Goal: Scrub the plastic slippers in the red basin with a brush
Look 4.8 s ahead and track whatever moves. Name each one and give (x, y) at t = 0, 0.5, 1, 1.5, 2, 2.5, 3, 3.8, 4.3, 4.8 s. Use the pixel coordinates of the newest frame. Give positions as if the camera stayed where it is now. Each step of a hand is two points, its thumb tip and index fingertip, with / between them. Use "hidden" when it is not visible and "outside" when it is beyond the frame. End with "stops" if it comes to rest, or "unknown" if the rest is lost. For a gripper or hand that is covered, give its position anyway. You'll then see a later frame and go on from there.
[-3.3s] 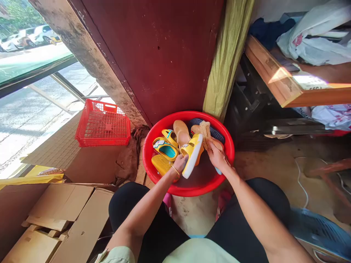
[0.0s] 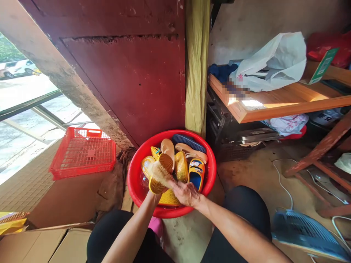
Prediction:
scrub brush with light blue handle: (166, 178) (175, 170) (195, 148) (182, 163) (184, 172) (179, 169) (181, 167) (179, 169) (177, 167) (178, 194)
yellow slipper with teal insole and white cartoon: (166, 176) (161, 172) (172, 164) (177, 163) stops
yellow slipper with green dinosaur: (169, 197) (169, 197) (169, 197) (167, 196) (155, 170) (150, 165) (155, 169) (169, 184) (162, 185) hidden
right hand: (177, 189)/(169, 179) (183, 181)/(177, 171) (193, 166)/(193, 155) (186, 173)/(183, 164) (182, 173)/(181, 165) (181, 179)/(175, 170) (180, 176)/(177, 167) (183, 180)/(177, 171) (182, 178)/(177, 169) (179, 199)/(171, 190)

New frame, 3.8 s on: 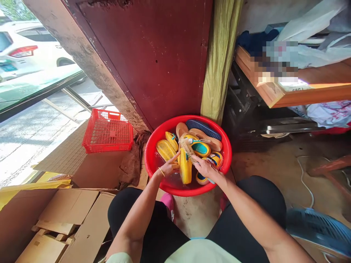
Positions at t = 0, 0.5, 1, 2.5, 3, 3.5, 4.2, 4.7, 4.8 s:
scrub brush with light blue handle: (192, 153) (190, 152) (190, 176) (208, 154) (188, 159) (185, 163) (181, 157) (177, 156) (191, 146)
yellow slipper with white sole edge: (166, 151) (166, 151) (166, 151) (166, 151) (163, 152) (164, 153) (177, 148) (179, 151) (178, 154)
right hand: (195, 164)/(190, 155) (195, 163)/(190, 153) (191, 180)/(184, 172) (208, 159)/(205, 150) (192, 168)/(187, 161) (189, 168)/(185, 163) (191, 166)/(185, 156) (192, 164)/(185, 155) (198, 159)/(192, 150)

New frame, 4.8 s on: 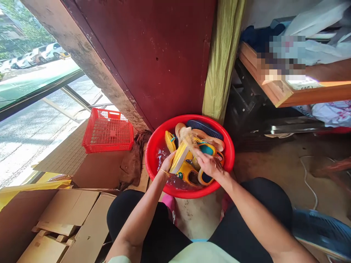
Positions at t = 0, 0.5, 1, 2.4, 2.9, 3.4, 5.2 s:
scrub brush with light blue handle: (194, 146) (195, 150) (207, 142) (204, 151) (194, 158) (203, 155) (196, 151)
yellow slipper with white sole edge: (180, 156) (180, 151) (190, 153) hidden (163, 147) stops
left hand: (177, 151)/(181, 152) (186, 162)/(175, 147) (183, 160)/(174, 146) unknown
right hand: (200, 159)/(195, 150) (202, 161)/(197, 150) (212, 157)/(207, 146) (206, 163)/(203, 153) (199, 169)/(193, 161) (207, 164)/(201, 157) (201, 164)/(196, 154)

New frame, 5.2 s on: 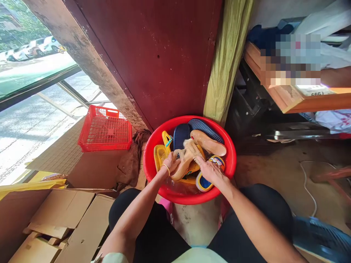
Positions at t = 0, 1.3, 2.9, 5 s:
scrub brush with light blue handle: (197, 155) (185, 163) (211, 137) (181, 166)
right hand: (201, 169)/(197, 158) (194, 174)/(187, 162) (210, 151)/(211, 141) (191, 180)/(184, 166)

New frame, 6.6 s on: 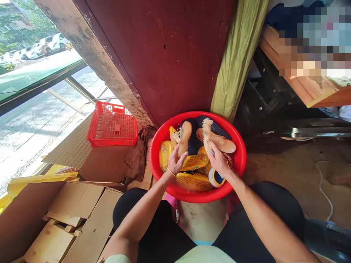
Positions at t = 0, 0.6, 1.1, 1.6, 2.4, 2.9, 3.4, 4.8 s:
scrub brush with light blue handle: (208, 139) (205, 152) (200, 154) (215, 147) (208, 154) (208, 153) (209, 151) (199, 152)
yellow slipper with teal insole and white cartoon: (195, 161) (195, 161) (195, 161) (195, 161) (195, 161) (195, 161) (197, 168) hidden
tan slipper with brown tread: (184, 140) (193, 143) (192, 144) (177, 142) (175, 150) (173, 155) stops
left hand: (187, 154)/(181, 144) (192, 162)/(192, 153) (192, 161)/(190, 150) (177, 156)/(173, 146) unknown
right hand: (210, 153)/(209, 141) (209, 163)/(205, 153) (210, 165)/(204, 157) (220, 158)/(215, 147) (218, 166)/(210, 155) (216, 164)/(210, 153) (218, 163)/(213, 152) (208, 166)/(202, 155)

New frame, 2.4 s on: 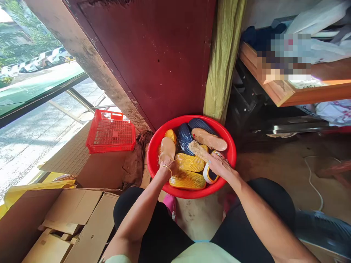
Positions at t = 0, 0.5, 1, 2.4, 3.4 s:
scrub brush with light blue handle: (202, 153) (201, 152) (203, 150) (193, 151) (211, 144)
yellow slipper with teal insole and white cartoon: (190, 163) (190, 163) (191, 165) hidden (195, 149)
right hand: (211, 163)/(204, 154) (209, 161)/(204, 152) (211, 161)/(206, 151) (202, 164)/(196, 154) (205, 147)/(207, 143)

